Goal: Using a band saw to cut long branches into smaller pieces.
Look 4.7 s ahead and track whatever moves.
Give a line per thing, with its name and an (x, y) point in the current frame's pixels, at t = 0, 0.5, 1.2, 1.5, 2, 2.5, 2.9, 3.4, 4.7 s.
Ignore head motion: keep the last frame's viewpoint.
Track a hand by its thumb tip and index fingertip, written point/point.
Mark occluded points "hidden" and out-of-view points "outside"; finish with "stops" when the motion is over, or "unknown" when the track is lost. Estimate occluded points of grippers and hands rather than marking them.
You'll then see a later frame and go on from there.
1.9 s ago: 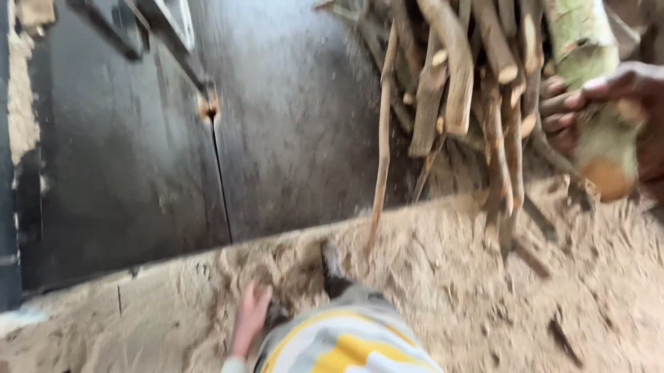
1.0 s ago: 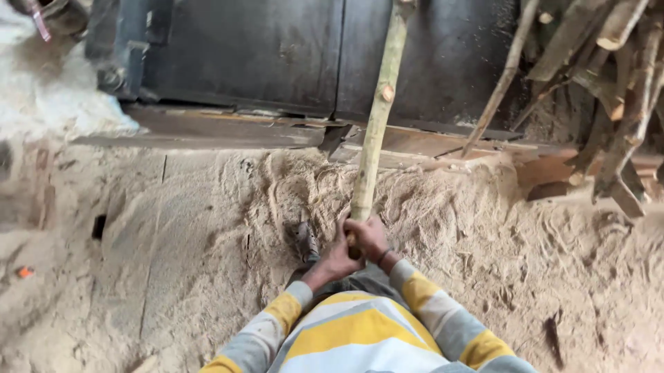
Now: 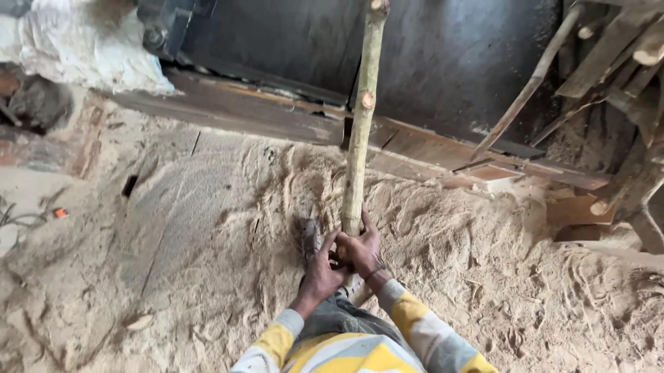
thick greenish branch: (364, 119) (374, 101) (391, 24) (392, 7) (378, 32) outside outside outside hidden
straight pale grey branch: hidden outside outside outside outside outside outside (462, 8) (389, 24)
left hand: (355, 267)/(338, 224) (360, 251)/(348, 216) (383, 155)/(365, 119) (386, 113)/(369, 101) (350, 157)/(340, 149) (373, 92)/(361, 82) (368, 53)/(362, 42) (382, 40)/(367, 10) (366, 135)/(363, 127)
right hand: (339, 235)/(364, 204) (344, 221)/(367, 192) (365, 129)/(395, 99) (371, 86)/(403, 49) (340, 125)/(376, 98) (373, 55)/(396, 38) outside (461, 101)/(475, 95) (359, 112)/(393, 83)

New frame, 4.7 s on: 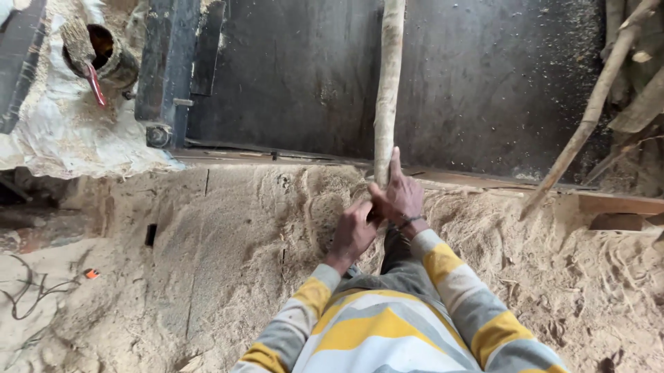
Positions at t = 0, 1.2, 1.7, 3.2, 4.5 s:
straight pale grey branch: (389, 88) (389, 16) (385, 9) (385, 9) hidden
wavy tan branch: hidden outside outside (372, 125) (300, 53)
thick branch with forked end: hidden hidden hidden (575, 130) (574, 112)
left hand: (384, 214)/(379, 206) (389, 76)/(385, 66) (451, 123)/(441, 112) (268, 236)/(253, 223) (270, 113)/(248, 101)
right hand: (371, 182)/(402, 146) outside (641, 44)/(648, 53) (504, 215)/(529, 204) (500, 210)/(514, 207)

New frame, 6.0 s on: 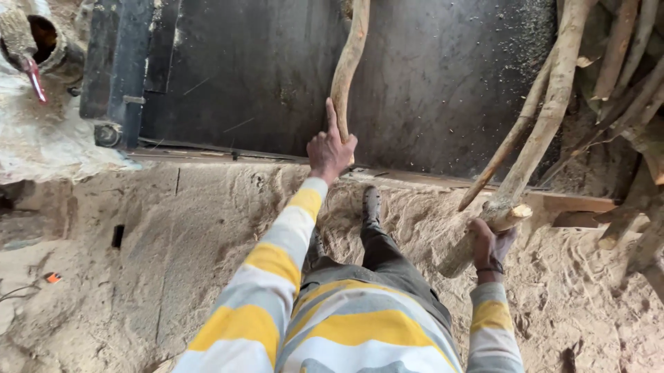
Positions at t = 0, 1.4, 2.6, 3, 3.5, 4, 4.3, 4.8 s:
thick branch with forked end: (550, 114) (426, 126) (318, 110) (319, 51) (324, 13) outside outside hidden
long thin tan stick: (524, 119) (524, 119) (524, 119) (524, 119) (515, 67) (500, 102) (500, 105) (533, 101)
slender bent pale branch: hidden hidden hidden hidden hidden (610, 49) (610, 49) (606, 16)
left hand: (351, 138)/(325, 99) (382, 225)/(381, 199) (309, 214)/(294, 184) (316, 145)/(300, 118) (331, 88)/(313, 64) (397, 101)/(386, 99) (456, 179)/(456, 165) (453, 191)/(450, 187)
right hand: (476, 221)/(500, 215) (406, 213)/(396, 204) (337, 153)/(338, 162) (336, 85)/(339, 95) (459, 109)/(475, 103) (474, 107)/(471, 120) (517, 113)/(505, 137) outside

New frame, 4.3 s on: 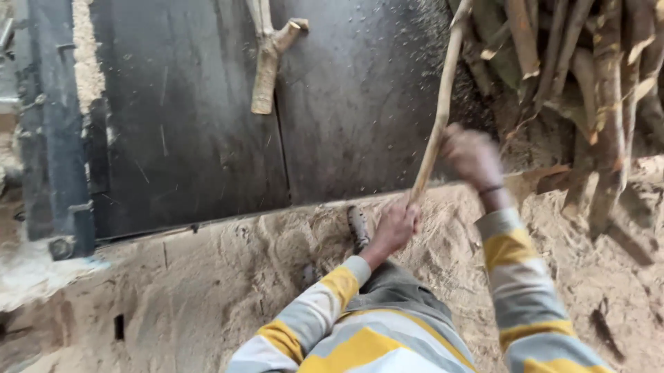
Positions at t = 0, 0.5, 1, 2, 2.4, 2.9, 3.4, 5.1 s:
long thin tan stick: (443, 109) (474, 93) stops
slender bent pale branch: (524, 36) (508, 7) (427, 71) (322, 236) (311, 304) (304, 169) (235, 178) (212, 96)
left hand: (417, 205)/(414, 188) (420, 215)/(417, 209) (357, 177)/(361, 163) outside outside (270, 318)/(265, 296) (228, 327)/(210, 302) (270, 310)/(250, 308)
right hand: (455, 124)/(452, 148) outside (429, 101)/(418, 120) (298, 290)/(292, 278) (297, 348)/(288, 363) (283, 201)/(286, 206) (220, 237)/(224, 239) unknown

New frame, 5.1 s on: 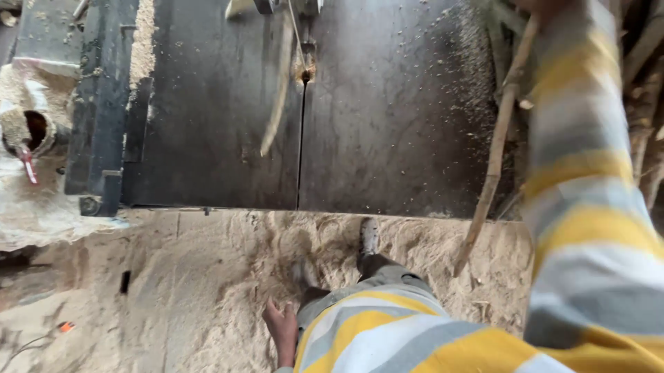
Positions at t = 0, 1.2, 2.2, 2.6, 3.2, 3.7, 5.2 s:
curved branch with knob: hidden (577, 166) (506, 227) (429, 224) (233, 242) (196, 240) (262, 177)
left hand: (287, 302)/(269, 295) (320, 289)/(317, 269) (480, 274)/(465, 227) (417, 287)/(411, 270) (223, 370)/outside (208, 284)/(220, 298) (267, 190)/(279, 194)

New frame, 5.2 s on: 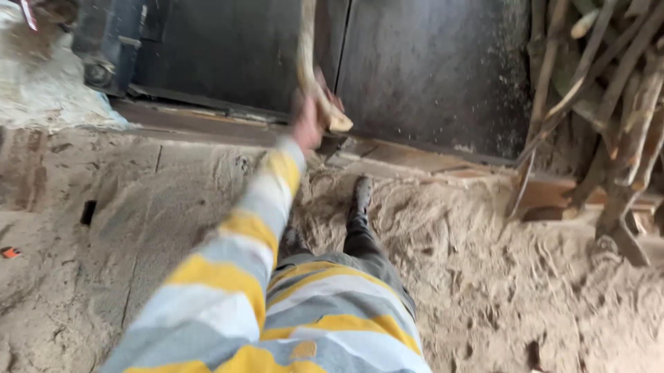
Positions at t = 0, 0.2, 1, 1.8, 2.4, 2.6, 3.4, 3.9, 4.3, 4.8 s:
curved branch with knob: (306, 62) (322, 73) (354, 59) hidden hidden hidden hidden hidden hidden hidden
long knotty grey-brown branch: hidden hidden (447, 125) (383, 152) (289, 188) (301, 169) (341, 81) (359, 32) (312, 74) (312, 40)
left hand: (310, 78)/(319, 88) (323, 116)/(336, 129) (351, 68)/(365, 86) (355, 215)/(362, 222) (281, 306)/(282, 313) (326, 266)/(322, 262) (357, 167)/(360, 173) (357, 72)/(371, 76) (298, 156)/(294, 153) (301, 84)/(293, 92)

